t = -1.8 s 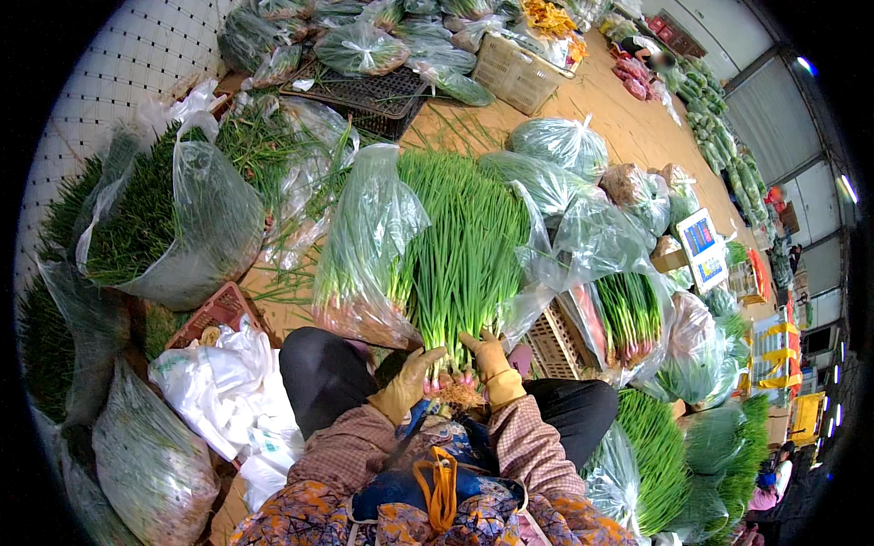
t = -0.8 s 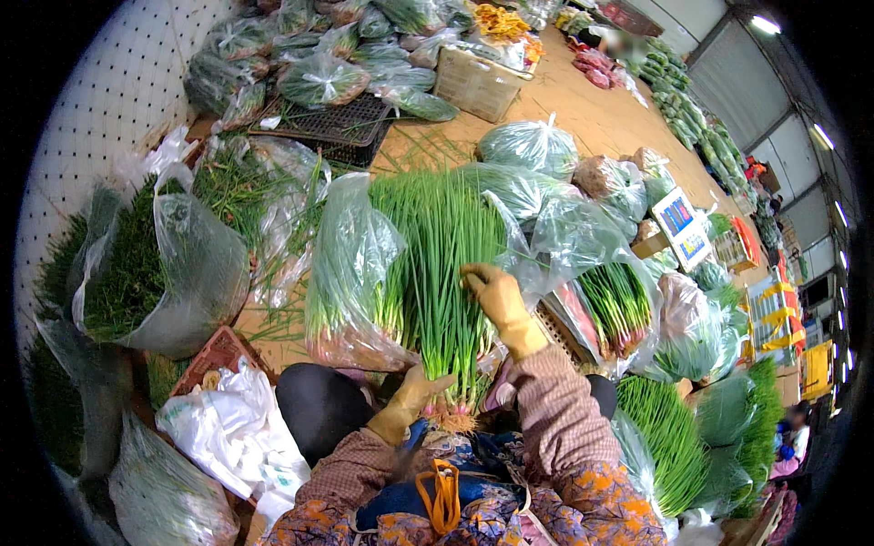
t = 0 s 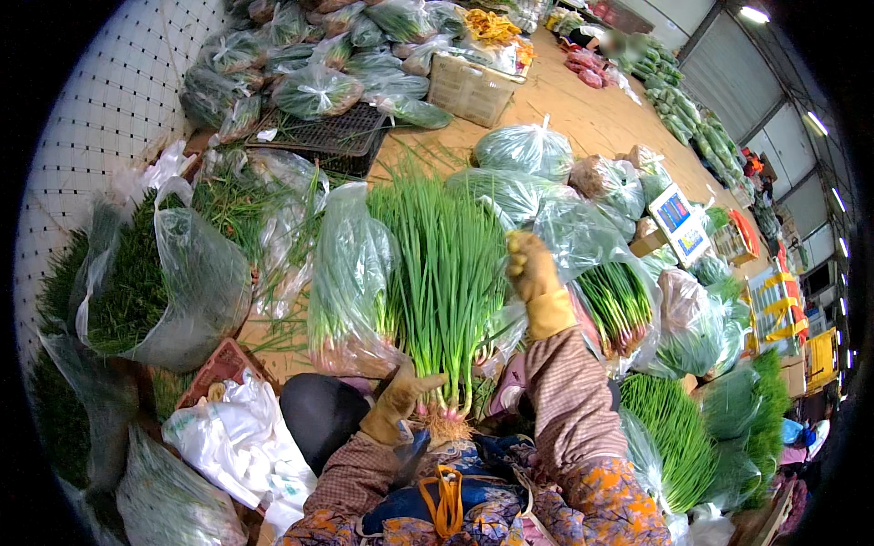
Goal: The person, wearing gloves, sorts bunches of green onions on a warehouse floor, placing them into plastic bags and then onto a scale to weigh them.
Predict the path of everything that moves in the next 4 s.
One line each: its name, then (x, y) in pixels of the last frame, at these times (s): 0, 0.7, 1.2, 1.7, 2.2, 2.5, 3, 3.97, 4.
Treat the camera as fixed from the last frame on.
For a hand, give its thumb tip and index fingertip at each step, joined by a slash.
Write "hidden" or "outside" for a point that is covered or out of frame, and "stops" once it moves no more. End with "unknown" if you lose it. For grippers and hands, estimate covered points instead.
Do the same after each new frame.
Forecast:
bunch of green onions: (444, 307) (447, 310) (445, 308) (449, 312) (404, 301) (415, 258) (493, 297) (604, 281) (605, 280)
clear plastic bag of green onions: (598, 273) (598, 273) (598, 273) (598, 273) (598, 273) (598, 273) (598, 273) (680, 263) (681, 263)
left hand: (444, 376)/(451, 363) (438, 393)/(439, 376) (445, 392)/(452, 375) (444, 392)/(452, 390) (447, 366)/(465, 378) (502, 362)/(501, 346) (555, 289)/(549, 265) (598, 187)/(597, 202) (600, 189)/(600, 204)
right hand: (510, 234)/(506, 237) (489, 249)/(485, 239) (529, 298)/(525, 293) (515, 236)/(514, 232) (462, 376)/(472, 320) (494, 347)/(517, 276) (574, 318)/(573, 293) (650, 342)/(657, 327) (653, 344)/(658, 330)

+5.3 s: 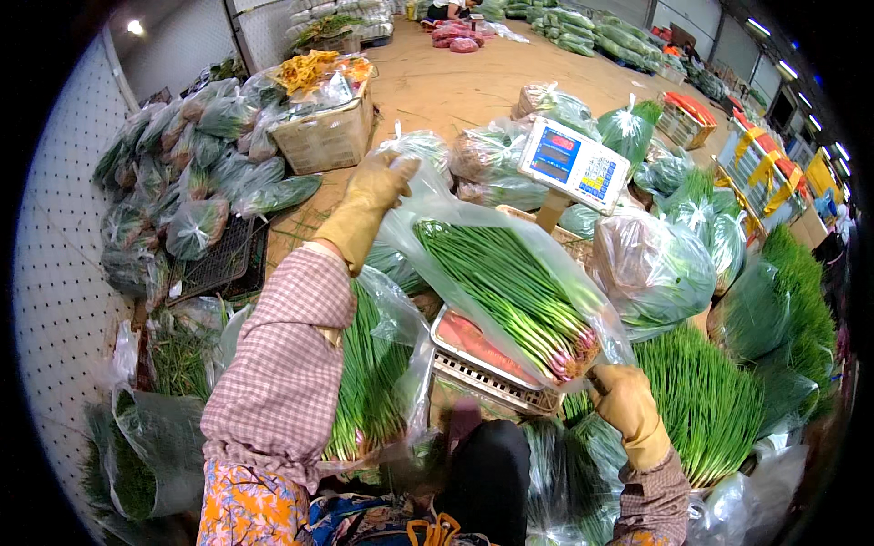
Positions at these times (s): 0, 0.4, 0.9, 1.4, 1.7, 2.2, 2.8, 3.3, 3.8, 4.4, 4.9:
clear plastic bag of green onions: (503, 277) (465, 316) stops
bunch of green onions: hidden hidden hidden hidden hidden (370, 369) (321, 391) (296, 402) (293, 399) (298, 397) (301, 401)
left hand: (415, 164)/(403, 166) (334, 268)/(327, 230) (334, 476)/(340, 467) (348, 485)/(347, 466) (352, 483)/(350, 464) (339, 455)/(344, 446) (329, 468)/(342, 440) (322, 456)/(337, 444) (333, 457)/(341, 451) (333, 457)/(343, 453) (333, 461)/(336, 450)
right hand: (589, 389)/(592, 379) (472, 437)/(461, 405) (392, 442)/(405, 434) (375, 435)/(407, 423) (378, 433)/(410, 414) (391, 412)/(399, 404) (349, 445)/(358, 429) (359, 434)/(365, 427) (322, 421)/(331, 409) (323, 412)/(332, 407) (351, 457)/(355, 456)

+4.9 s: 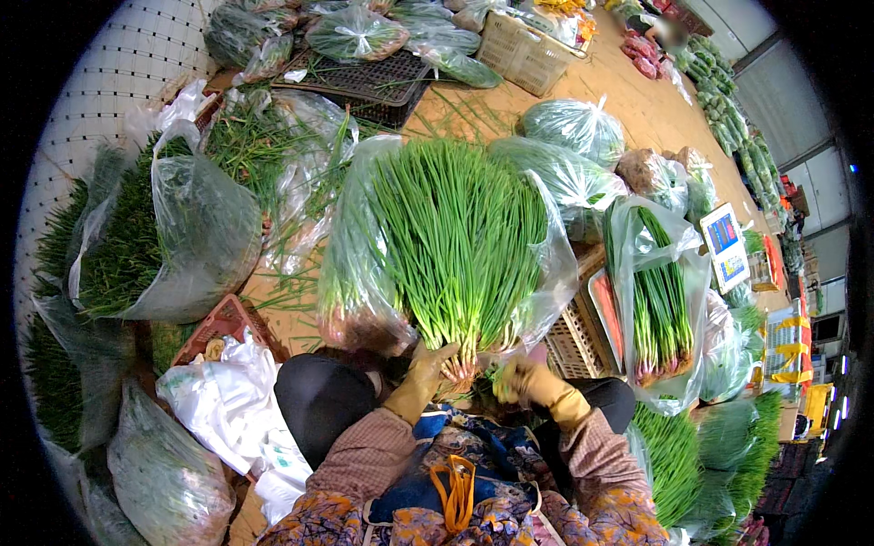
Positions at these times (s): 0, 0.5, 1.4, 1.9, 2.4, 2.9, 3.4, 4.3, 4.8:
bunch of green onions: (453, 266) (463, 258) (470, 266) (461, 269) (462, 273) (461, 270) (438, 253) (437, 257) (427, 249)
small handful of green onions: hidden hidden hidden hidden hidden hidden hidden (509, 270) (532, 261)
left hand: (455, 346)/(454, 335) (459, 358)/(463, 340) (461, 371)/(471, 360) (454, 365)/(460, 351) (449, 369)/(458, 370) (444, 362)/(460, 362) (424, 344)/(438, 348) (421, 336)/(435, 345) (421, 333)/(430, 337)
right hand: (505, 353)/(502, 353) (503, 209)/(492, 188) (524, 240)/(515, 227) (513, 199)/(499, 208) (483, 237)/(489, 247) (546, 202)/(540, 208) (450, 225)/(448, 223) (458, 301)/(468, 300) (516, 336)/(503, 308)

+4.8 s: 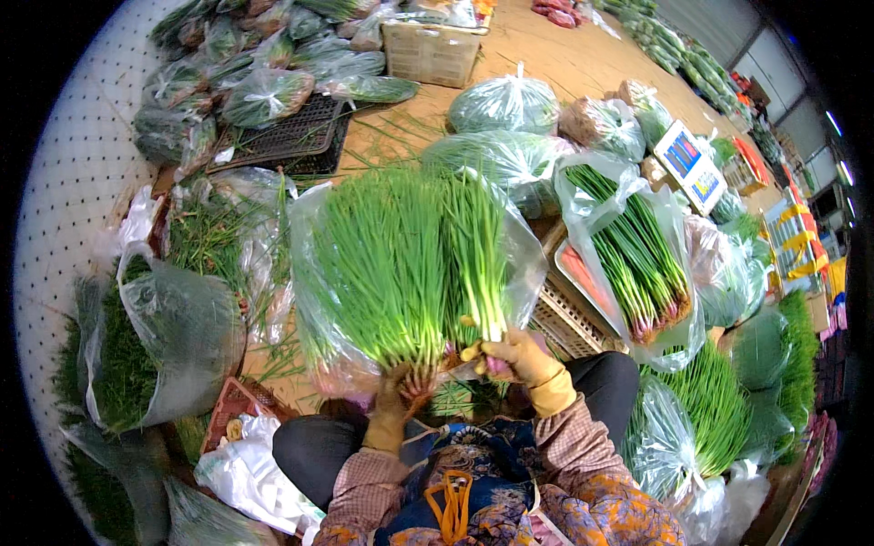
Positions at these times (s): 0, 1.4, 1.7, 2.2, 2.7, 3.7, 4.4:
bunch of green onions: (385, 284) (415, 286) (418, 283) (407, 290) (393, 280) (381, 311) (373, 317)
left hand: (404, 364)/(414, 365) (439, 359)/(416, 347) (426, 355)/(426, 344) (417, 368)/(448, 360) (414, 347)/(429, 343) (419, 382)/(433, 362) (427, 367)/(438, 359)
right hand: (484, 346)/(467, 320) (408, 322)/(415, 318) (373, 344)/(383, 341) (459, 344)/(448, 350) (421, 363)/(445, 319) (447, 401)/(423, 372) (436, 348)/(428, 334)

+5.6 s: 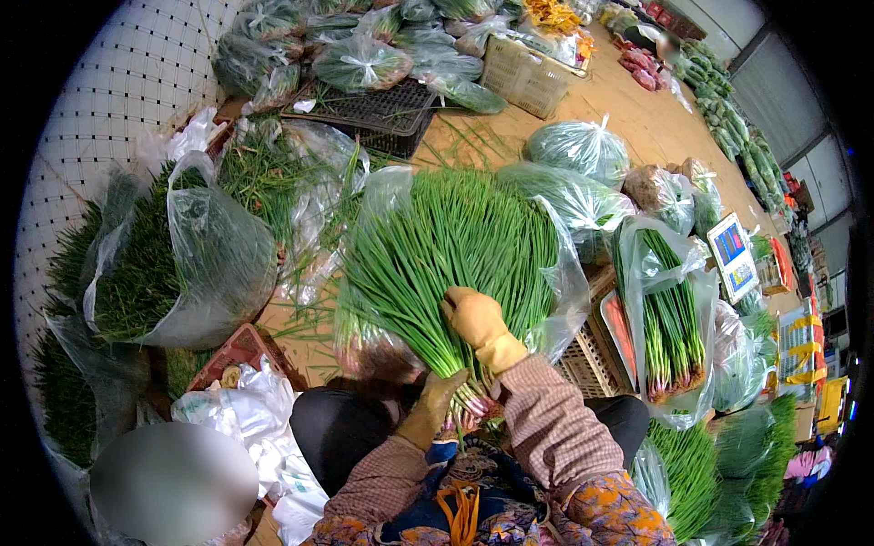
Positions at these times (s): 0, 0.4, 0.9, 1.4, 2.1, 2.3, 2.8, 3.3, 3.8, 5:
bunch of green onions: (430, 293) (438, 301) (429, 303) (437, 293) (453, 287) (439, 295) (427, 302) (425, 307) (447, 300) (512, 335)
left hand: (467, 370)/(466, 360) (461, 373)/(470, 362) (463, 374)/(467, 364) (453, 364)/(458, 356) (460, 361)/(467, 356) (444, 362)/(453, 355) (463, 375)/(462, 361) (450, 371)/(455, 366) (443, 399)/(474, 384) (504, 435)/(516, 428)
right hand: (441, 304)/(450, 300) (446, 414)/(431, 403) (468, 295)/(475, 292) (458, 306)/(460, 301) (426, 325)/(411, 328) (453, 418)/(440, 401) (464, 354)/(487, 333) (470, 356)/(494, 348) (461, 398)/(486, 354) (581, 279)/(567, 267)

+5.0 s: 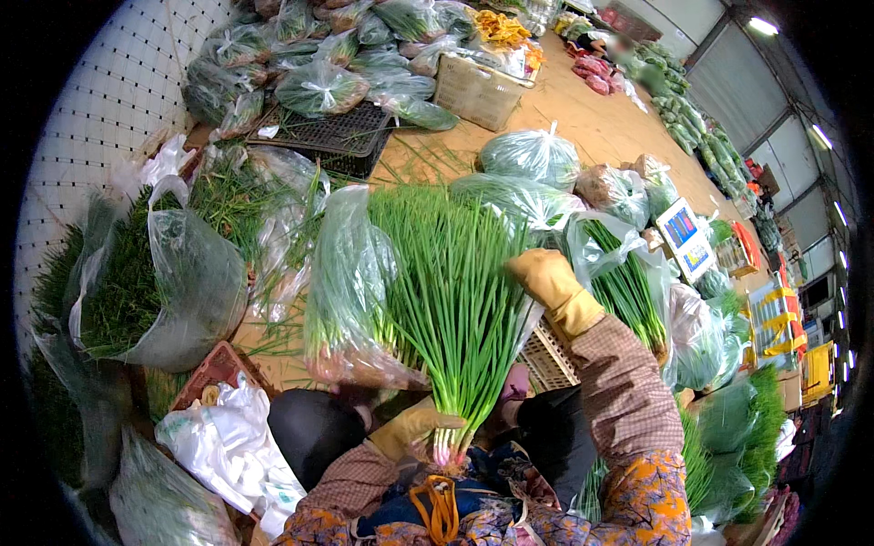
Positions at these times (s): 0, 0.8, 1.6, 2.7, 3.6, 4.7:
bunch of green onions: (462, 328) (460, 338) (478, 335) (463, 335) (470, 275) (613, 268)
left hand: (464, 421)/(477, 415) (465, 426)/(477, 401) (472, 431)/(478, 425) (454, 427)/(466, 412) (544, 380)/(548, 357) (633, 177)/(649, 178)
right hand: (524, 271)/(509, 262) (477, 294)/(470, 290) (507, 267)/(497, 262) (582, 164)/(571, 175) (552, 365)/(581, 303) (647, 318)/(652, 314)

